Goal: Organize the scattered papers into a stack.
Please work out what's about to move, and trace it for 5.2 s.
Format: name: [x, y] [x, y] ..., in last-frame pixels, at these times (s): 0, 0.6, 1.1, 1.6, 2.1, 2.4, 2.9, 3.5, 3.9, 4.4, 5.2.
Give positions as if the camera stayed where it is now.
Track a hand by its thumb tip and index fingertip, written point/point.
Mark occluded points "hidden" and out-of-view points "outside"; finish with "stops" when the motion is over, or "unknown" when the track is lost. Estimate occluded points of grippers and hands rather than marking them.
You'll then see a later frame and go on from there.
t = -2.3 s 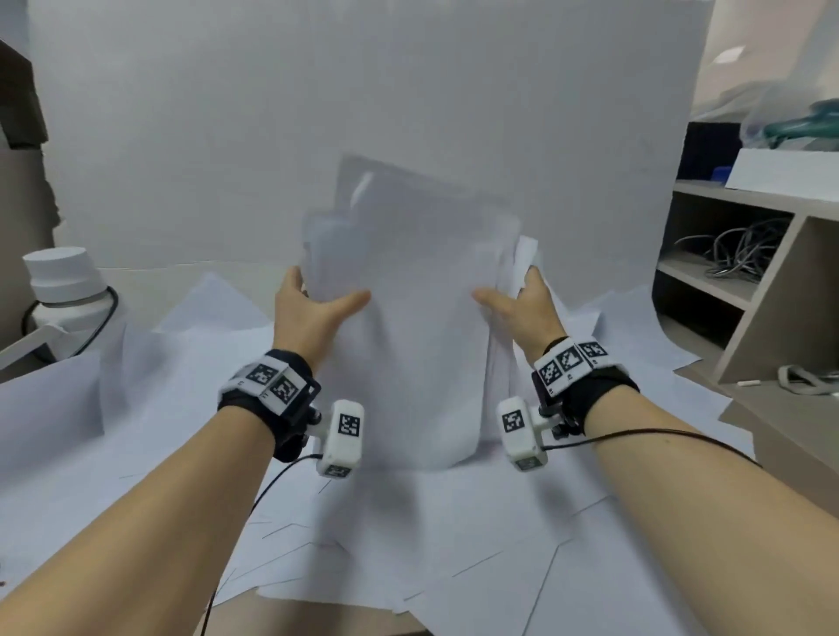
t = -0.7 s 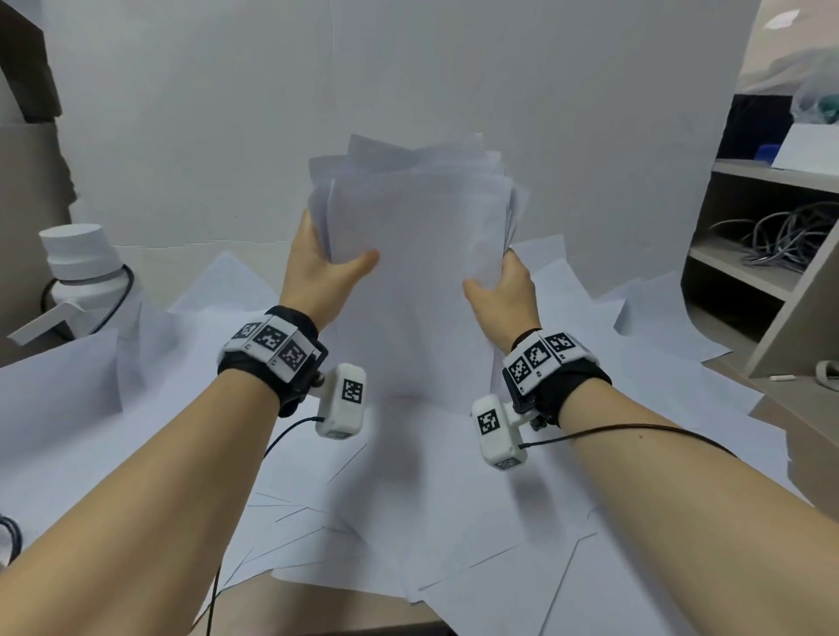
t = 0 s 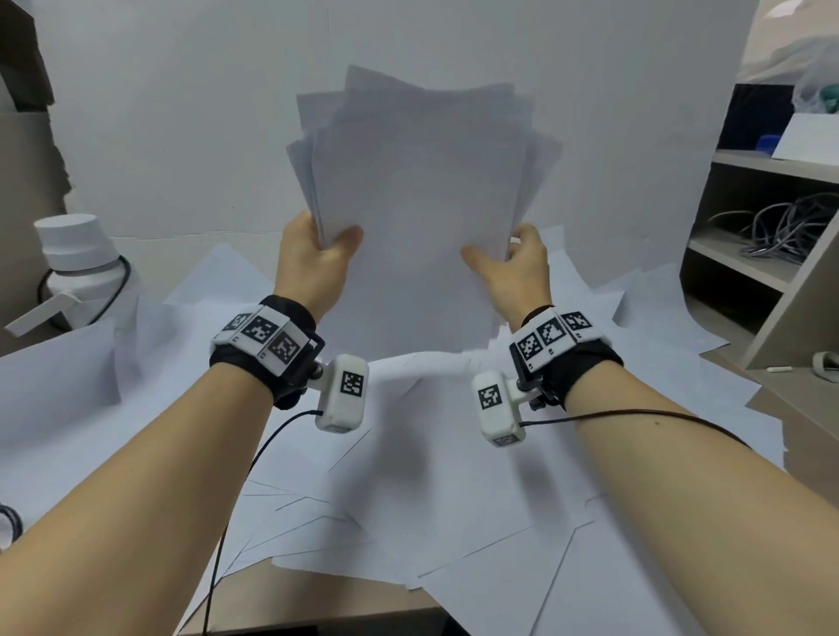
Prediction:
stack of white papers: [419, 220] [398, 245] [406, 334] [414, 324] [417, 324] [416, 339] [410, 337] [403, 344] [402, 336] [400, 342] [397, 340]
left hand: [356, 232]/[359, 216] [329, 284]/[328, 274] [315, 338]/[308, 318] [323, 327]/[311, 298] [335, 325]/[321, 300] [336, 335]/[311, 299] [333, 344]/[322, 322] [317, 357]/[310, 326] [314, 331]/[293, 308] [323, 319]/[288, 291] [316, 311]/[297, 292]
right hand: [463, 247]/[491, 236] [471, 286]/[494, 289] [494, 324]/[498, 304] [512, 304]/[522, 283] [506, 313]/[509, 295] [509, 310]/[575, 235] [502, 299]/[530, 235] [497, 339]/[490, 331] [497, 333]/[494, 310] [503, 322]/[531, 278] [494, 304]/[498, 259]

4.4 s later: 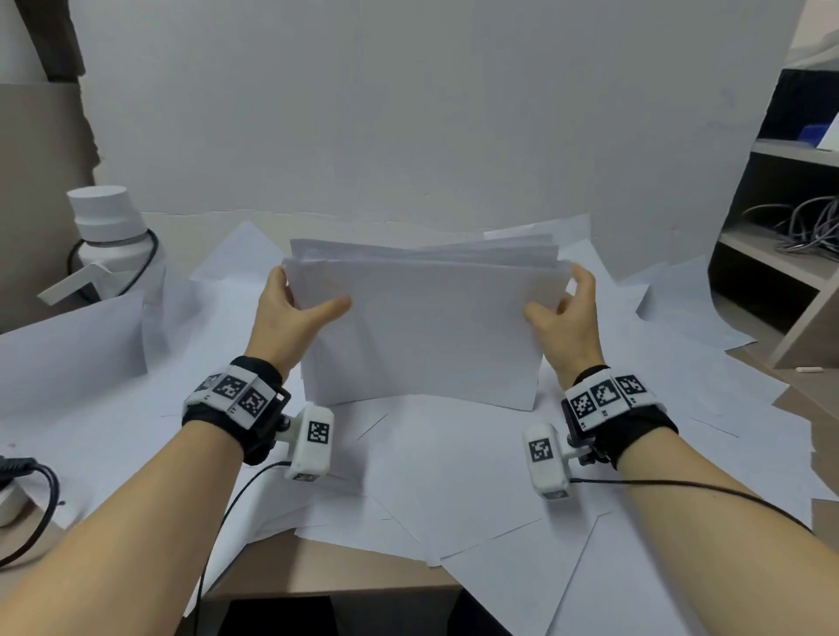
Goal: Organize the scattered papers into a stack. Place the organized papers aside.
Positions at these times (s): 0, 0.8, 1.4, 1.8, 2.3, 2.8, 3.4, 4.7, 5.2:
stack of white papers: [425, 325] [422, 323] [429, 300] [426, 322] [431, 314] [430, 320] [430, 312] outside outside
left hand: [349, 299]/[314, 270] [343, 291]/[324, 271] [351, 292]/[341, 264] [352, 279]/[318, 260] [350, 317]/[352, 300] [342, 342]/[338, 324] [350, 350]/[346, 333] [720, 364]/[721, 348] outside/[706, 426]
right hand: [529, 309]/[560, 265] [522, 290]/[527, 245] [518, 285]/[524, 255] [522, 290]/[547, 226] [513, 315]/[508, 302] [512, 342]/[513, 333] [512, 347]/[507, 338] outside outside

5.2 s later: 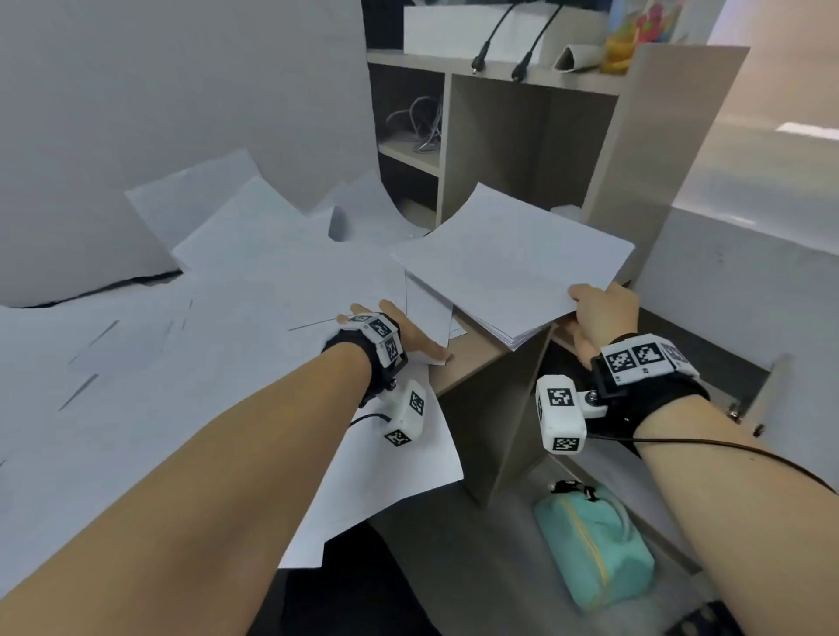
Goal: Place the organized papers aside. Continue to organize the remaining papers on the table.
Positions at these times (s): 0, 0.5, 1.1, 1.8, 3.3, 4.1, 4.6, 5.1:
stack of white papers: [514, 262] [512, 263] [498, 270] [500, 272] [506, 266] [485, 294] [472, 312] [472, 312]
loose bunch of white sheets: hidden hidden hidden hidden [314, 324] [328, 318] [337, 315] [342, 316]
left hand: [455, 360]/[384, 315] [414, 340]/[379, 317] [427, 352]/[401, 315] [413, 345]/[395, 305] [310, 260]/[311, 263] unknown
right hand: [568, 296]/[568, 277] [570, 298]/[568, 278] [554, 305]/[553, 286] [555, 310]/[556, 289] [550, 310]/[550, 294] unknown

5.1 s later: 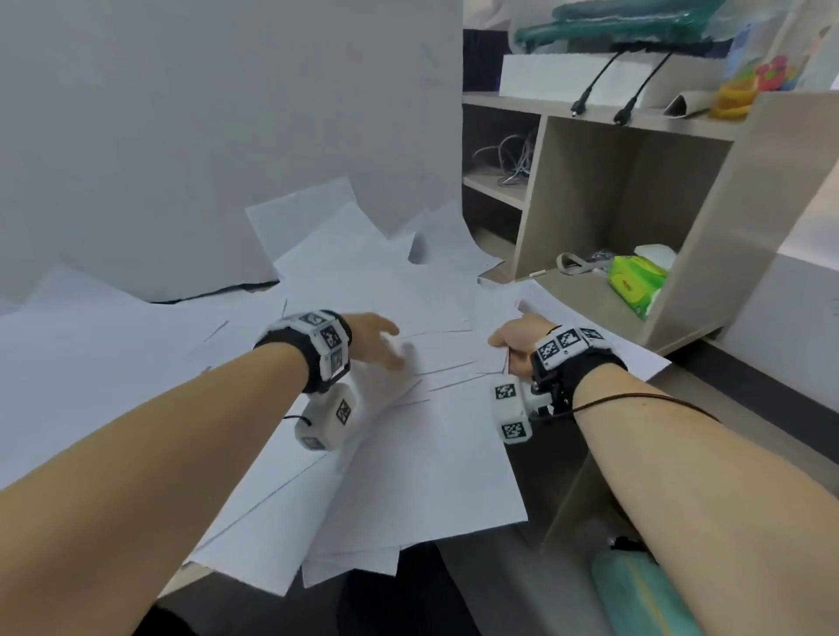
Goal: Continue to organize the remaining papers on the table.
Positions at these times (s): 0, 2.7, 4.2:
loose bunch of white sheets: [426, 334] [259, 343] [246, 336]
left hand: [405, 362]/[394, 331] [129, 378]/[147, 369] [160, 361]/[170, 355]
right hand: [488, 342]/[492, 334] [355, 334]/[368, 334] [313, 286]/[300, 271]

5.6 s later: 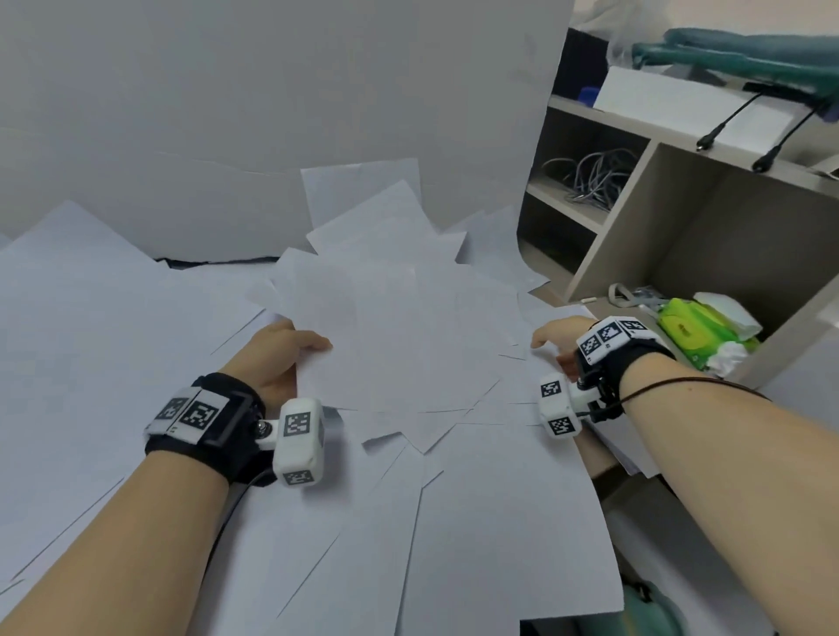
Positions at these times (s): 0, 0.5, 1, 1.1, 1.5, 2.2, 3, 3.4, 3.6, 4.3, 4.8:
loose bunch of white sheets: [406, 338] [404, 338] [403, 316] [391, 313] [378, 318] [379, 331] [381, 327] [378, 349] [363, 331] [343, 333] [304, 335]
left hand: [330, 352]/[330, 335] [332, 353]/[335, 328] [326, 350]/[311, 325] [330, 352]/[322, 326] [329, 347]/[324, 318] [277, 290]/[338, 297] [297, 364]/[312, 328] [299, 348]/[277, 350] [280, 348]/[286, 330] [253, 361]/[248, 343] [226, 364]/[208, 360]
right hand: [532, 352]/[547, 351] [521, 347]/[547, 343] [599, 274]/[596, 284] [625, 244]/[615, 253] [628, 125]/[613, 121] [447, 355]/[452, 356] [483, 339]/[484, 348] [512, 319]/[520, 317] [498, 313]/[507, 312] [579, 223]/[582, 212] [611, 153]/[596, 136]

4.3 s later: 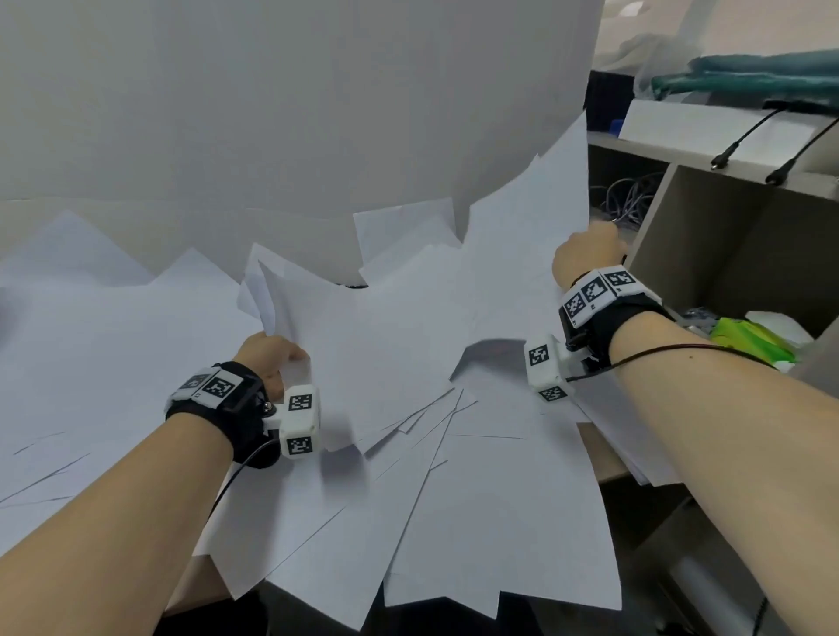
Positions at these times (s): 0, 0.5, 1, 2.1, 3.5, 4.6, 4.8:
loose bunch of white sheets: [374, 344] [341, 344] [298, 338] [283, 347] [216, 338] [229, 336] [242, 339]
left hand: [302, 363]/[300, 349] [281, 363]/[270, 361] [255, 357]/[257, 356] [241, 376]/[238, 368] [146, 365]/[145, 336] [156, 350]/[157, 320] [165, 348]/[169, 325]
right hand: [575, 244]/[582, 235] [579, 183]/[569, 170] [503, 115]/[501, 102] [336, 357]/[336, 357] [288, 317]/[301, 288] [324, 271]/[335, 270] [325, 276]/[327, 275]

